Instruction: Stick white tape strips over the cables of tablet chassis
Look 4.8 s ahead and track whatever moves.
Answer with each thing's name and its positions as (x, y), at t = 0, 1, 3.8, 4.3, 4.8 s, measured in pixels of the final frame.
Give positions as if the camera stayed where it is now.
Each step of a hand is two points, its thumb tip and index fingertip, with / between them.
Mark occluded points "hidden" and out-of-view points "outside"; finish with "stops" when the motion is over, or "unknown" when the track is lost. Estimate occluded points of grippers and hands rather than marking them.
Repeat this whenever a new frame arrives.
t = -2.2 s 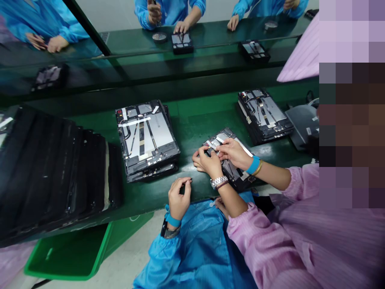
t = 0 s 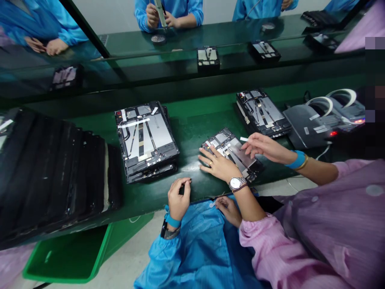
right hand: (207, 169)/(205, 169) (211, 203)/(218, 204) (252, 146)/(242, 145) unknown

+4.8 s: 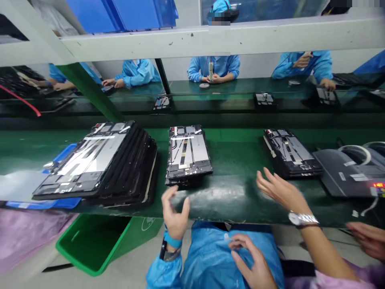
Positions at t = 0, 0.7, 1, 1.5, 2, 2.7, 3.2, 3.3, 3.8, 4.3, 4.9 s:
stack of tablet chassis: (188, 156) (185, 153) (185, 151) (180, 156) (180, 156) (180, 154) (185, 155) (186, 156) (177, 155) stops
white tape strip: hidden (212, 146) (210, 143) (207, 147) (205, 148) (208, 144) (211, 141) (211, 143) (216, 186) (225, 205) (225, 205)
left hand: (187, 195)/(177, 187) (175, 169)/(168, 159) (180, 170)/(175, 165) (174, 178)/(167, 173) (166, 176)/(163, 166) (162, 175)/(158, 164) (163, 176)/(158, 165) (165, 176)/(159, 164) (182, 184)/(170, 176) stops
right hand: (236, 166)/(234, 156) (201, 160)/(213, 145) (202, 154)/(212, 141) (196, 161)/(207, 145) (196, 162)/(206, 148) unknown

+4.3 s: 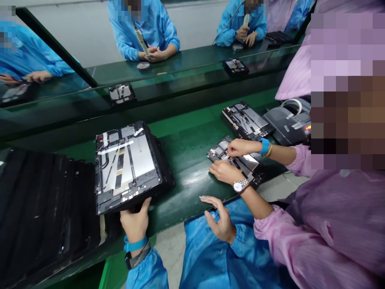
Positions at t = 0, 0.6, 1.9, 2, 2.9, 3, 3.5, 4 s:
left hand: (149, 196)/(134, 196) (149, 196)/(133, 196) (149, 196)/(133, 195) (149, 196)/(133, 195) (149, 196)/(133, 195) (149, 196)/(133, 195) (147, 207)/(121, 213) (216, 159)/(220, 152)
right hand: (204, 214)/(205, 198) (204, 214)/(204, 198) (208, 211)/(203, 199) (207, 211)/(204, 199) (207, 211)/(203, 199) (207, 211)/(203, 199) (207, 212)/(204, 198) (209, 208)/(205, 195)

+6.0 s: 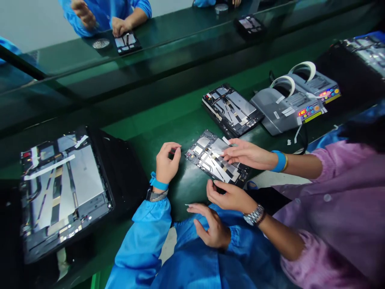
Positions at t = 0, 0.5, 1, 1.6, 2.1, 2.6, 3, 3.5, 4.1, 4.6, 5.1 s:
white tape strip: hidden (184, 209) (185, 208) (187, 207) (185, 207) (185, 208) (183, 209) (186, 204) (187, 206) (191, 202) (187, 205)
left hand: (179, 149)/(181, 148) (170, 149)/(172, 149) (175, 151)/(177, 152) stops

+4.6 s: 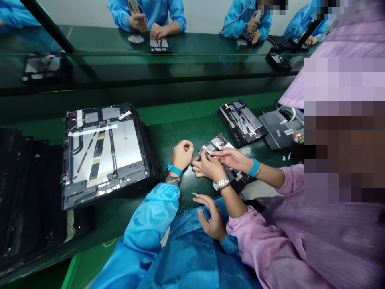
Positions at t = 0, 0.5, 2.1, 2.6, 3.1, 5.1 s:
right hand: (204, 163)/(199, 170) (217, 154)/(217, 155) (196, 165)/(192, 174) (213, 170)/(207, 171) unknown

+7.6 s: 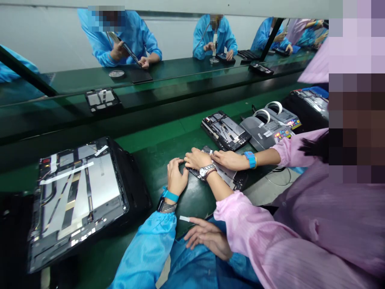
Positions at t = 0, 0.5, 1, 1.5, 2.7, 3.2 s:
tablet chassis with cables: (219, 170) (219, 170) (221, 176) (212, 183) (58, 200) (70, 201)
white tape strip: (185, 218) (188, 231) (250, 163) (237, 177) (110, 173) (103, 183)
left hand: (184, 168)/(184, 162) (184, 168)/(184, 162) (204, 198)/(198, 188) (205, 203)/(194, 192) (5, 264)/outside (18, 249)/outside
right hand: (180, 168)/(183, 170) (205, 247)/(191, 231) (241, 178)/(251, 164) (224, 195)/(237, 178) (81, 236)/(114, 180) (95, 234)/(109, 190)

